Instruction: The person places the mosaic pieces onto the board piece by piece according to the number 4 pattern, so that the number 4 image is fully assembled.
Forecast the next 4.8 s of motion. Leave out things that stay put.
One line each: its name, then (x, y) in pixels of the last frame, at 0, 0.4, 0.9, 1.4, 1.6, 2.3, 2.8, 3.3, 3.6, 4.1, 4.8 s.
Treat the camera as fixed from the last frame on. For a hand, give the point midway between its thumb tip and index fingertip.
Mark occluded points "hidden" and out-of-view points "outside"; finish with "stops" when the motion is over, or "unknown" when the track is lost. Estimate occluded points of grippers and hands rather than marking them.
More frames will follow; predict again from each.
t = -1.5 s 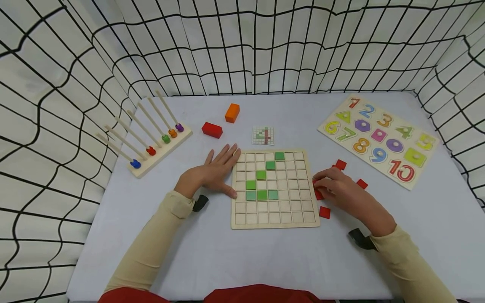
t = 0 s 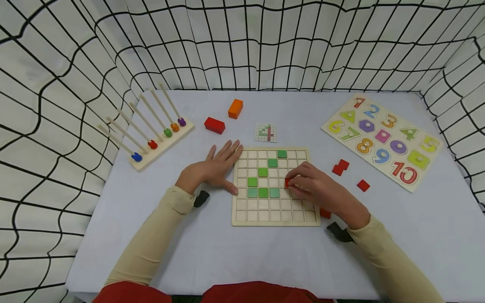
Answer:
red square mosaic tile: (287, 183) (283, 168) (281, 163) stops
red square mosaic tile: hidden hidden hidden hidden (324, 185) (323, 184) (316, 177) (300, 173) (289, 173) (283, 173) (283, 172)
right hand: (279, 191) (274, 176) (272, 169) (277, 172) (287, 169) (312, 190) (304, 184) (288, 179) (278, 179) (275, 180) (294, 179)

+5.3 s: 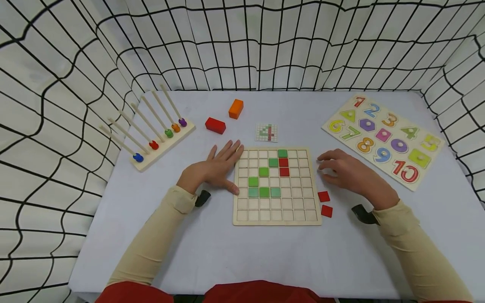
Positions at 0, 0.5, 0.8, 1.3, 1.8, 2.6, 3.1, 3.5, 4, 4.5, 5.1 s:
red square mosaic tile: hidden (341, 171) (333, 173) (319, 171) (297, 178) (284, 181) stops
red square mosaic tile: (324, 196) (324, 196) (324, 196) (324, 196) (324, 196) (324, 196) (324, 196) (324, 196) (324, 196) (324, 195) (308, 196)
right hand: (312, 175) (325, 177) (319, 178) (306, 177) (285, 183) (276, 186) (286, 185) (302, 187) (314, 192) (315, 200) (298, 200)

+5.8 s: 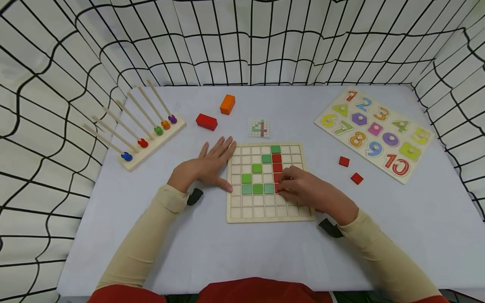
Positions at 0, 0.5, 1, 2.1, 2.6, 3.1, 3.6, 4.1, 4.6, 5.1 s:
red square mosaic tile: (320, 207) (320, 207) hidden (324, 207) (319, 206) (300, 203) (280, 201) stops
right hand: (271, 193) (283, 198) (295, 200) (311, 213) (306, 211) (288, 208) (269, 206) (268, 205) (275, 199) (306, 180)

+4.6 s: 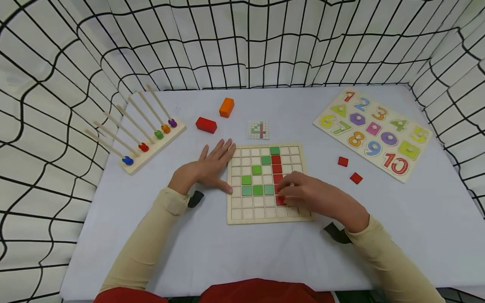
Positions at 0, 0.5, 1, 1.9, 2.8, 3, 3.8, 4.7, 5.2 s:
red square mosaic tile: (355, 178) (356, 178) (356, 178) (338, 185) (306, 207) (296, 211) (281, 212) stops
right hand: (275, 200) (305, 181) (338, 182) (325, 192) (294, 211) (284, 214) (272, 215) (292, 199) (319, 177)

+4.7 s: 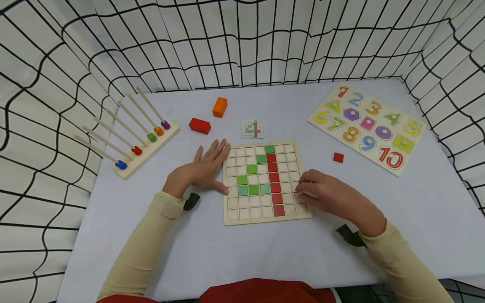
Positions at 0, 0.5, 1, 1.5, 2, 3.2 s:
red square mosaic tile: (338, 157) (337, 159) (336, 160) (326, 167) (311, 175) hidden
right hand: (289, 197) (314, 174) (325, 167) (316, 170) (303, 179) unknown

